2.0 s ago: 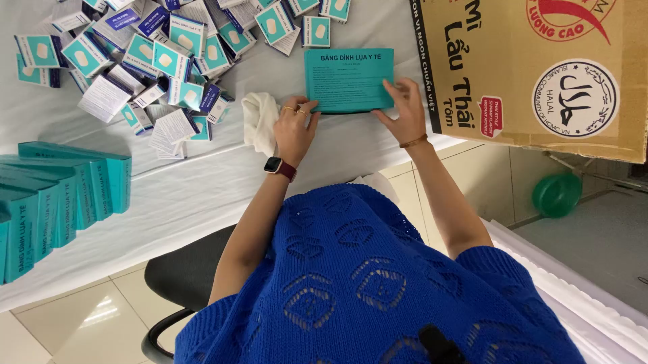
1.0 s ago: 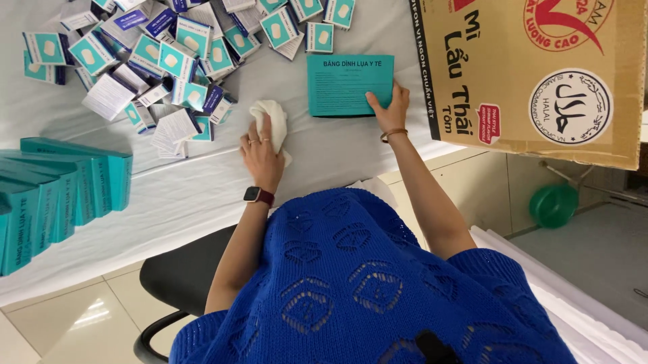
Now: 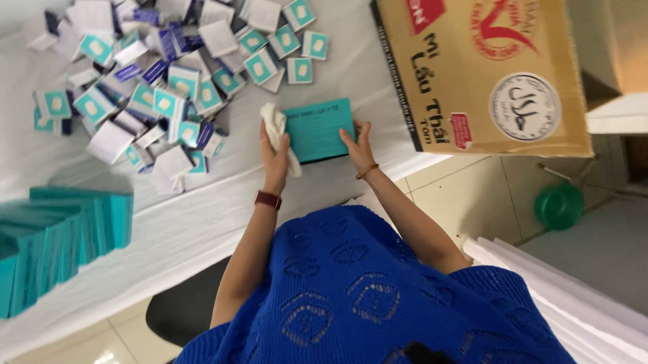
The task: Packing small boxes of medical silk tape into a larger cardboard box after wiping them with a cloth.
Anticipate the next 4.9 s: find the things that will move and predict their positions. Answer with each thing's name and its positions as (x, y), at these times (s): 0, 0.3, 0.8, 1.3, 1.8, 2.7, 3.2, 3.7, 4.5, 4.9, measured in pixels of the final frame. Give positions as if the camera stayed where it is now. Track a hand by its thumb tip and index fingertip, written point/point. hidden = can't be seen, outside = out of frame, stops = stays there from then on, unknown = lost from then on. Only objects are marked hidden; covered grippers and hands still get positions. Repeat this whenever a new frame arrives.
teal medical tape carton: (318, 130) (309, 151) (324, 142) (301, 155) (350, 117) (349, 102) stops
white wiping cloth: (276, 131) (256, 149) (261, 158) (245, 181) (239, 208) (239, 208) (239, 208) (239, 208) (239, 208) (239, 192)
teal medical tape carton: hidden hidden hidden outside outside outside outside outside (287, 163) (289, 163)
left hand: (286, 135)/(264, 118) (267, 149)/(253, 131) (268, 148)/(260, 143) (280, 174)/(246, 152) (228, 199)/(219, 192) outside outside outside (279, 206)/(249, 177) (238, 206)/(239, 189)
right hand: (342, 129)/(352, 121) (333, 160)/(345, 120) (346, 141)/(360, 113) (332, 151)/(343, 127) (376, 119)/(386, 106) (344, 135)/(357, 119) (341, 142)/(349, 126) (322, 155)/(325, 139) (320, 193)/(313, 154) (315, 185)/(277, 152)

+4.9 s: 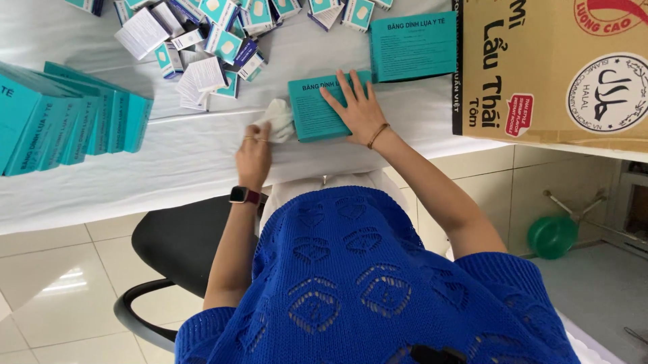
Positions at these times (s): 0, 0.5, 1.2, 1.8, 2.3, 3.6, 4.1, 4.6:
white wiping cloth: (275, 121) (223, 141) (224, 147) (224, 147) (224, 147) (224, 147) (232, 130) (259, 119)
teal medical tape carton: (330, 105) (330, 122) (326, 116) (328, 120) (332, 116) (326, 120) stops
small teal and white tape box: (208, 75) (208, 75) (208, 75) (208, 75) (208, 75) (298, 124) (310, 108) (292, 121)
left hand: (261, 141)/(268, 122) (271, 150)/(262, 132) (306, 142)/(293, 110) (300, 126)/(279, 100) (269, 117)/(266, 120) (282, 127)/(272, 110) (244, 144)/(230, 125) (271, 121)/(260, 107)
right hand: (349, 137)/(321, 89) (352, 112)/(345, 85) (338, 63)/(342, 53) (352, 125)/(373, 99) (392, 109)/(395, 111) (302, 123)/(299, 102) (313, 118)/(314, 93) (295, 137)/(289, 94)

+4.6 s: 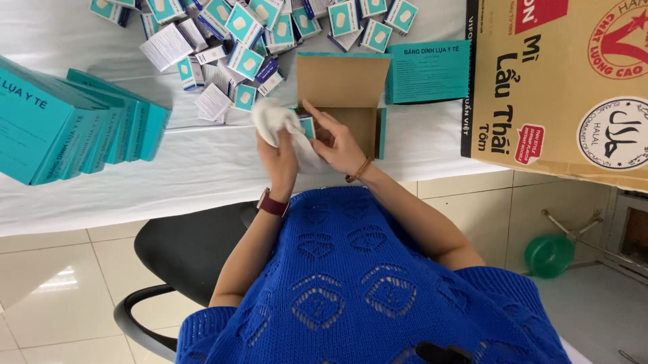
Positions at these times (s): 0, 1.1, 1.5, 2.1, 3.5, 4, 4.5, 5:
white wiping cloth: (277, 123) (283, 132) (267, 130) (273, 119) (256, 131) (264, 130) (270, 101) (252, 93)
small teal and white tape box: (306, 127) (299, 118) (317, 109) (315, 128) (360, 121) (361, 111) stops
left hand: (287, 126)/(277, 112) (292, 129)/(277, 104) (277, 129)/(260, 101) (286, 116)/(286, 111) (260, 144)/(247, 130) (258, 148)/(253, 127) (262, 115)/(255, 89) (271, 105)/(248, 87)
right hand: (309, 143)/(307, 101) (318, 129)/(313, 117) (322, 126)/(336, 98) (317, 141)/(316, 120) (349, 133)/(368, 101) (351, 126)/(371, 89) (349, 125)/(374, 88) (358, 110)/(379, 86)

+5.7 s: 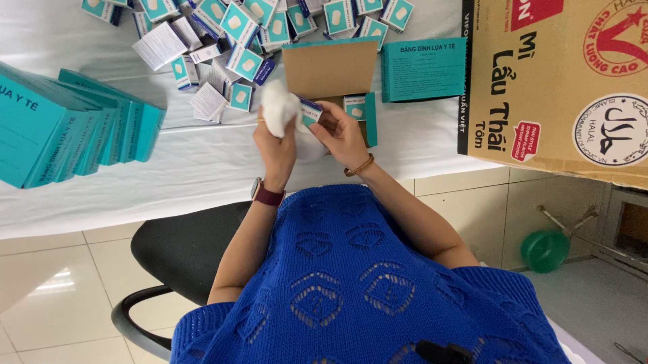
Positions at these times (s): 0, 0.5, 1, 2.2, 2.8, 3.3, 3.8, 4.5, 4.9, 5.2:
white wiping cloth: (280, 109) (281, 108) (296, 118) (284, 131) (267, 126) (277, 130) (247, 130) (244, 92) (264, 74) (262, 75)
small teal and white tape box: (309, 113) (306, 110) hidden (312, 134) (323, 126) (320, 127) (323, 115) (325, 112) (332, 110) (326, 99)
left hand: (298, 116)/(285, 102) (305, 114)/(288, 103) (302, 127)/(303, 118) (298, 124)/(294, 117) (273, 126)/(272, 120) (300, 136)/(290, 131) (271, 132)/(261, 123) (257, 99)/(236, 90) (263, 90)/(248, 65) (265, 88)/(249, 70)
right hand: (313, 127)/(313, 106) (309, 133)/(311, 120) (313, 133)/(312, 111) (326, 143)/(321, 129) (328, 135)/(329, 135) (326, 143)/(319, 110) (333, 131)/(326, 103) (326, 129)/(316, 112) (339, 128)/(330, 107) (348, 157)/(345, 143)

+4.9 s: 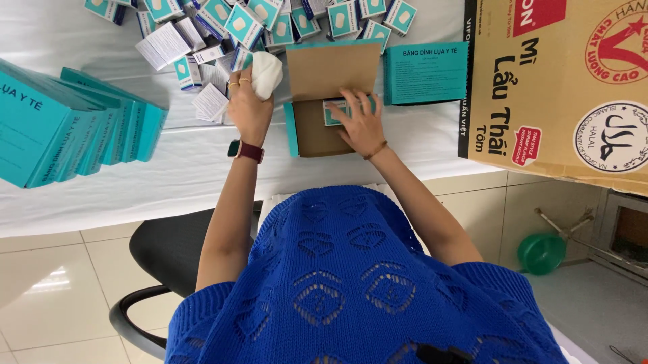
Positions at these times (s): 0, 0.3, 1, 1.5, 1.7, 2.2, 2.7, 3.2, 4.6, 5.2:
white wiping cloth: (265, 75) (263, 75) (250, 115) (311, 114) (303, 107) (301, 114) (289, 118) (294, 126) (258, 144) (200, 110)
small teal and white tape box: (334, 112) (326, 100) stops
small teal and white tape box: (243, 61) (243, 62) (286, 112) (306, 120) (316, 125) (319, 126) (319, 115) hidden (301, 112) (296, 102)
small teal and white tape box: (210, 102) (210, 102) (210, 102) (210, 102) (210, 102) (210, 102) (210, 102) (210, 102) (210, 102) (237, 108)
left hand: (264, 90)/(250, 65) (267, 88)/(251, 71) (269, 119)/(258, 109) (313, 131)/(308, 102) (306, 120)/(300, 97) (313, 118)/(303, 109) (312, 132)/(295, 110) (307, 136)/(298, 127) (266, 142)/(261, 135) (216, 123)/(184, 108)
right hand: (339, 129)/(331, 108) (348, 159)/(346, 145) (318, 141)/(325, 123) (318, 127)/(316, 112) (313, 131)/(310, 111) (322, 136)/(321, 122) (318, 125)/(316, 116) (308, 149)/(304, 128) (309, 125)/(305, 120) (306, 122)/(311, 120)

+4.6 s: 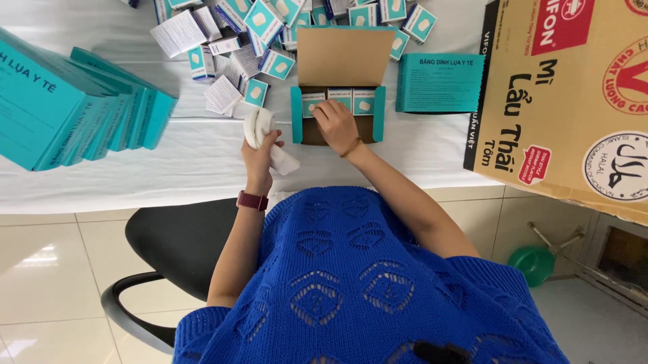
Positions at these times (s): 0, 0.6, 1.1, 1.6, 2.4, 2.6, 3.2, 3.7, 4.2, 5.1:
white wiping cloth: (264, 134) (209, 96) (254, 112) (300, 110) (291, 126) (290, 126) (248, 134) (278, 132) stops
small teal and white tape box: (223, 95) (251, 99) (274, 101) (291, 111) (320, 128) (320, 123) (312, 123) (308, 127) (319, 126) (310, 125)
left hand: (273, 133)/(268, 125) (223, 110)/(192, 92) (262, 118)/(261, 112) (307, 125)/(294, 98) (308, 129)/(294, 111) (295, 118)/(290, 107) (249, 121)/(244, 116) (282, 121)/(276, 114) (278, 119)/(272, 112) (283, 121)/(276, 114)
right hand: (318, 118)/(314, 113) (316, 115)/(321, 114) (300, 120)/(301, 104) (309, 118)/(313, 102) (324, 129)/(324, 115) (328, 109)/(320, 99) (318, 119)/(319, 110) (317, 120)/(317, 113) (331, 113)/(330, 109) (318, 127)/(326, 117)

